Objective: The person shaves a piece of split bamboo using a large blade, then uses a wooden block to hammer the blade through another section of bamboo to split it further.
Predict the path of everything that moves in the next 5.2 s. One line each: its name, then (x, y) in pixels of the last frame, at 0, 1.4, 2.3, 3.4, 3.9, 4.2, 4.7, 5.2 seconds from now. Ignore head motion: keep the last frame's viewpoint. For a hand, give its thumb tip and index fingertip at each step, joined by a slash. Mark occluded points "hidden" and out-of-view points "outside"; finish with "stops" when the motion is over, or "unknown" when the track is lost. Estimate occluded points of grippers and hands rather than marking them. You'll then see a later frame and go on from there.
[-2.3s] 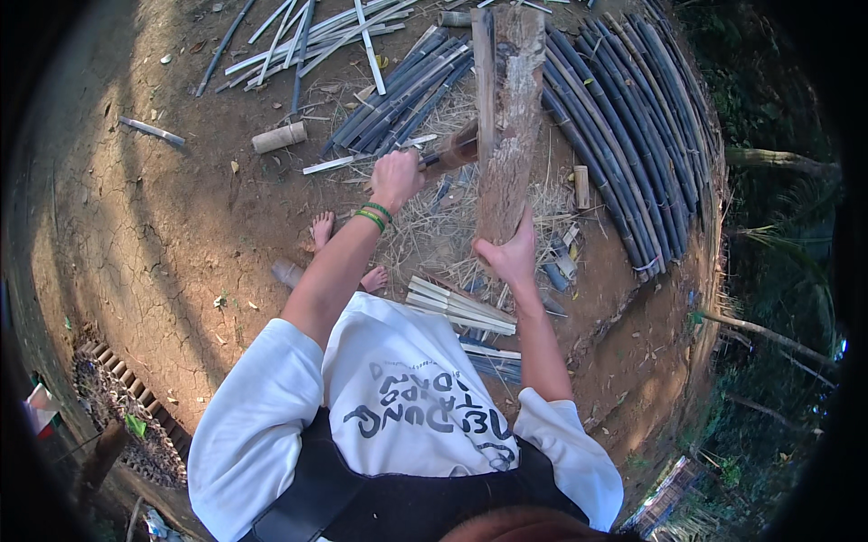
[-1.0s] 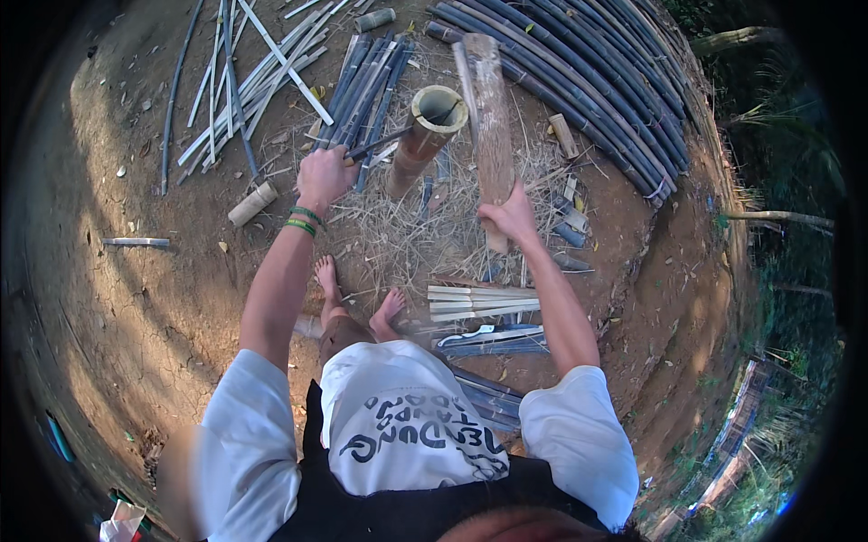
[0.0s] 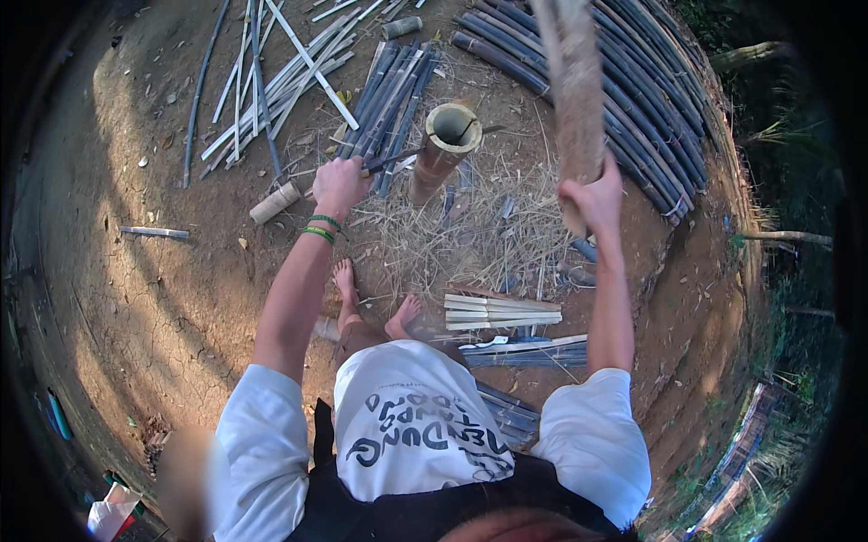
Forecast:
wooden block: (576, 102) (426, 153) (439, 170) (613, 136) (536, 156) (531, 157) (548, 166) (480, 187)
machete: (414, 150) (412, 180) (411, 175) (397, 185) (402, 173) (403, 168) (408, 169) (399, 172)
brown bamboo section: (441, 152) (477, 143) (478, 140) (446, 147) (429, 144) (429, 134) (440, 135) (437, 144)
left hand: (368, 177)/(355, 171) (378, 196)/(372, 194) (387, 192)/(377, 189) (386, 198)/(379, 192) (369, 195)/(362, 191) (369, 195)/(361, 191) (372, 185)/(365, 181) (366, 176)/(360, 172)
right hand: (562, 181)/(587, 145) (449, 262)/(467, 209) (445, 257)/(462, 217) (547, 171)/(581, 144) (522, 197)/(542, 173) (493, 193)/(525, 174) (520, 181)/(548, 162) (458, 226)/(472, 214)

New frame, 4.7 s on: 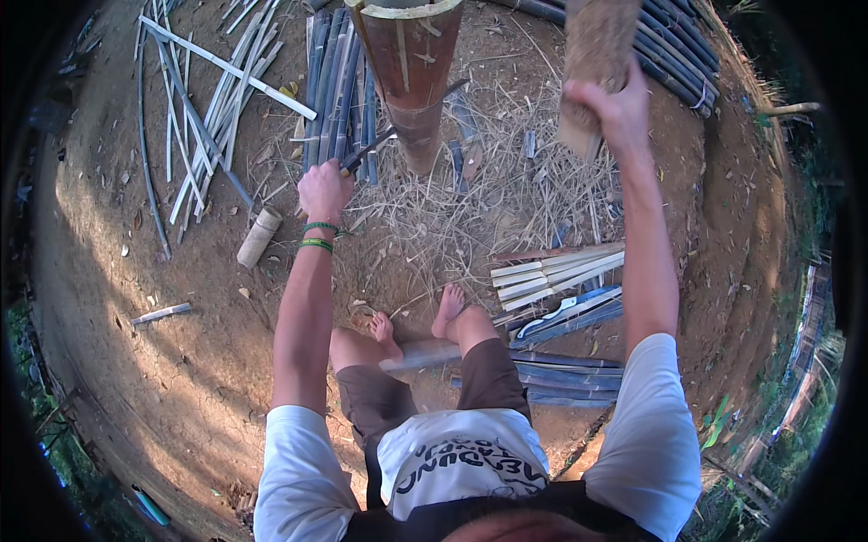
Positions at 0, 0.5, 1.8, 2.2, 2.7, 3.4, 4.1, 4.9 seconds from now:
wooden block: (597, 57) (498, 123) (398, 169) (428, 205) (416, 180) (402, 141) (599, 263) (591, 188)
machete: (387, 135) (374, 143) (364, 151) (381, 148) (387, 147) (377, 150) (417, 115) (406, 131)
brown bamboo section: (412, 75) (412, 86) (421, 120) (414, 146) (412, 153) (448, 97) (464, 93) (449, 111)
left hand: (345, 175)/(335, 172) (332, 165)/(322, 163) (339, 172)/(332, 168) (340, 171)/(333, 168) (348, 177)/(344, 168) (369, 169)/(353, 163) (365, 134)/(362, 123) (351, 143)/(350, 137)
right hand: (565, 90)/(591, 54) (484, 191)/(497, 166) (414, 223)/(428, 188) (390, 226)/(408, 171) (403, 230)/(421, 177) (389, 203)/(422, 168) (526, 288)/(578, 254) (582, 172)/(640, 139)

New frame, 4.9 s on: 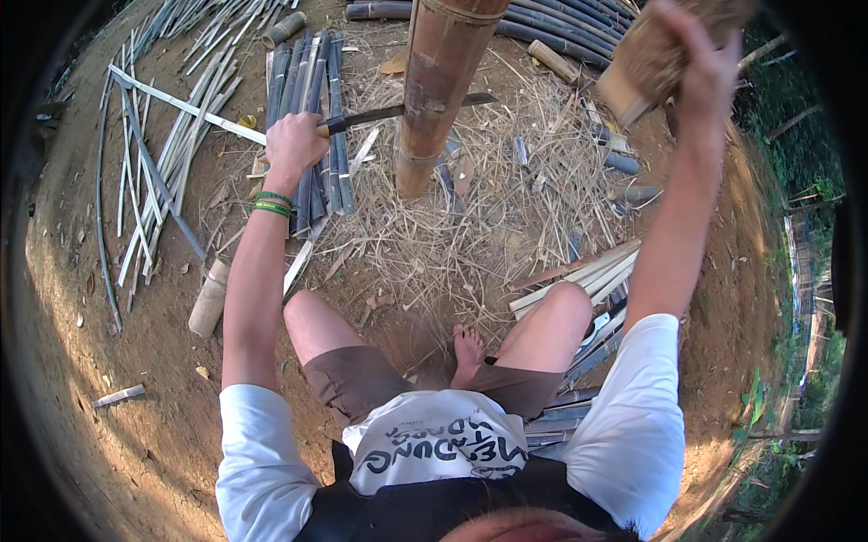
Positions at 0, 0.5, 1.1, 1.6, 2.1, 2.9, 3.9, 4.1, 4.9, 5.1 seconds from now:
wooden block: (665, 51) (514, 116) (490, 150) (547, 157) (521, 214) stops
machete: (387, 114) (381, 112) (380, 139) (421, 131) (416, 168) (441, 157) (468, 234) (487, 229) (474, 205) (465, 218)
brown bamboo section: (438, 81) (439, 68) (431, 68) (458, 72) (451, 32) (447, 41) (380, 27) (353, 44) (332, 54) (340, 51)
split bamboo half: hidden hidden hidden hidden hidden (491, 55) (570, 175) stops
left hand: (318, 135)/(316, 130) (323, 126)/(314, 123) (341, 151)/(332, 148) (419, 154)/(401, 156) (431, 184)/(407, 178) unknown
right hand: (660, 9)/outside (505, 134)/(515, 115) (487, 176)/(490, 167) (511, 218)/(546, 189) (448, 183)/(453, 188) (427, 217)/(432, 219) (439, 260)/(434, 274) (463, 228)/(458, 238) (448, 228)/(448, 243) (439, 250)/(443, 267)

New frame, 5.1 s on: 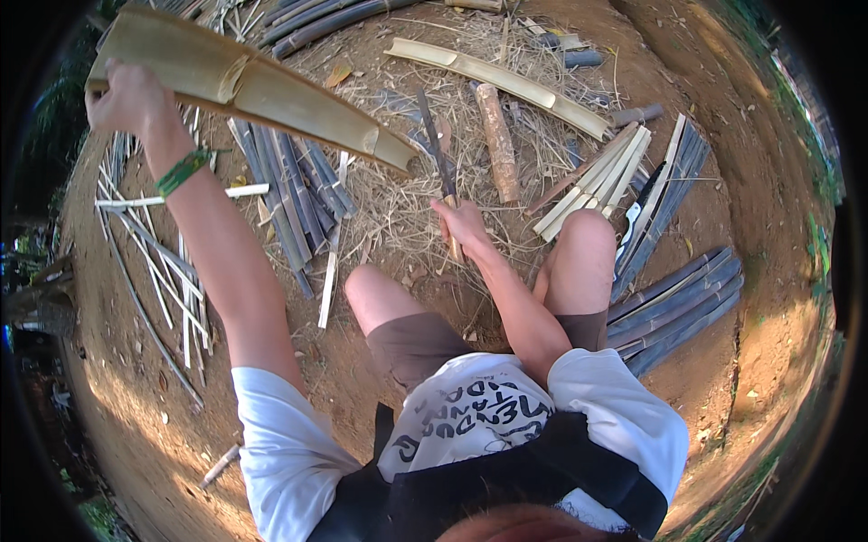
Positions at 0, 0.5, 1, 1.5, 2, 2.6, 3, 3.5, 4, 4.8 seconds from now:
machete: (441, 165) (414, 108) (428, 104) (432, 116) (432, 116) (426, 120) (415, 123) (416, 137) (423, 104) (422, 100)
brown bamboo section: (258, 89) (284, 77) (365, 104) (428, 135) (433, 134) (434, 135) (434, 138) (456, 133) (457, 107) (460, 116)
left hand: (114, 56)/(111, 64) (208, 28)/(183, 34) (357, 111)/(320, 111) (417, 139)/(390, 139) (423, 138)/(395, 137) (418, 141)/(393, 130) (433, 154)/(393, 128) (441, 192)/(440, 133) (443, 173)/(431, 106) (448, 175)/(440, 108)
right hand: (431, 203)/(442, 216) (423, 187)/(432, 214) (511, 260)/(491, 271) (525, 263)/(516, 277) (530, 263)/(523, 276) (517, 262)/(514, 263) (513, 263)/(507, 260) (509, 267)/(510, 254) (514, 254)/(506, 246) (518, 253)/(507, 254)

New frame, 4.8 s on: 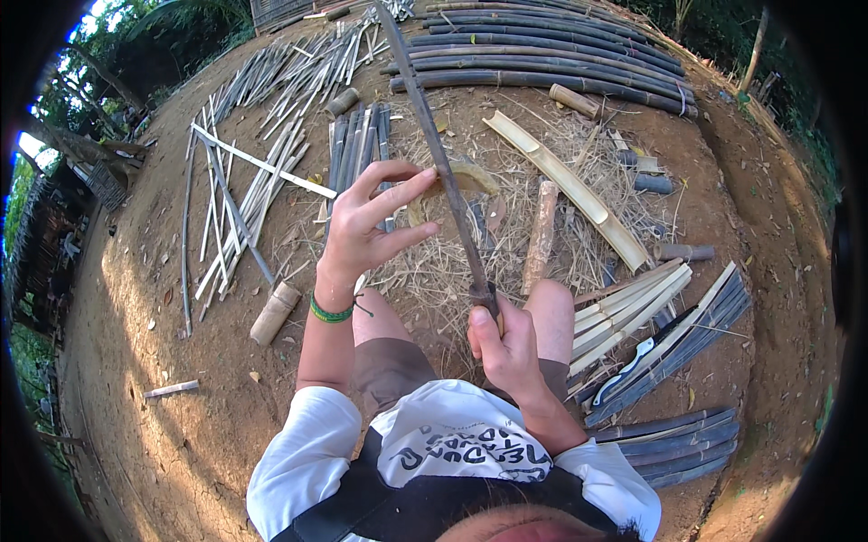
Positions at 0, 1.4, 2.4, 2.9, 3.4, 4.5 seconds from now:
machete: (443, 165) (446, 170) (445, 173) (443, 171) (464, 155) (447, 162)
brown bamboo section: (454, 183) (442, 183) (444, 186) (446, 180) (459, 161) (447, 170)
left hand: (435, 227)/(435, 171) (416, 205)/(419, 168) (422, 208)/(423, 167) (420, 198)/(419, 158) (443, 186)/(434, 135) (385, 101)/(374, 36)
right hand: (470, 313)/(468, 314) (468, 311)/(464, 313) (470, 314)/(468, 314) (467, 305)/(468, 303) (479, 280)/(481, 290) (479, 289)/(481, 293)

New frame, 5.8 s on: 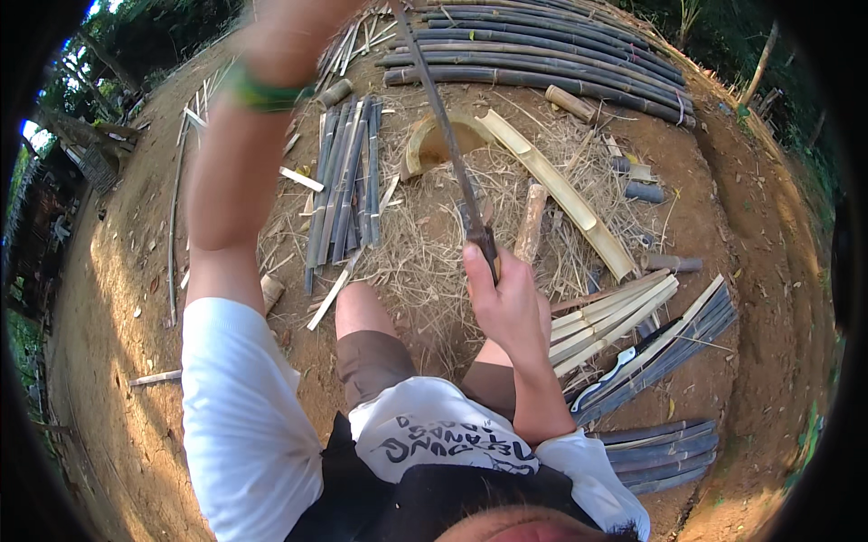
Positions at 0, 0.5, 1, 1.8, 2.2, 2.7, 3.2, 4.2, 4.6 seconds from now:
wooden block: (530, 224) (530, 224) (530, 224) (513, 221) (593, 35) (468, 70) (623, 3) (520, 251) (506, 262)
machete: (450, 142) (416, 139) (264, 129) (272, 82) (338, 45) (362, 60) (378, 60) (380, 111) (390, 133)
brown bamboo section: (441, 141) (411, 125) (325, 137) (355, 91) (365, 74) (383, 71) (396, 83) (398, 72) (411, 80)
right hand: (463, 251)/(469, 271) (440, 208)/(444, 235) (368, 176)/(355, 210) (497, 231)/(503, 232) (533, 88)/(581, 57) (467, 113)/(491, 84) (542, 11)/outside (498, 258)/(526, 248) (389, 144)/(379, 153)

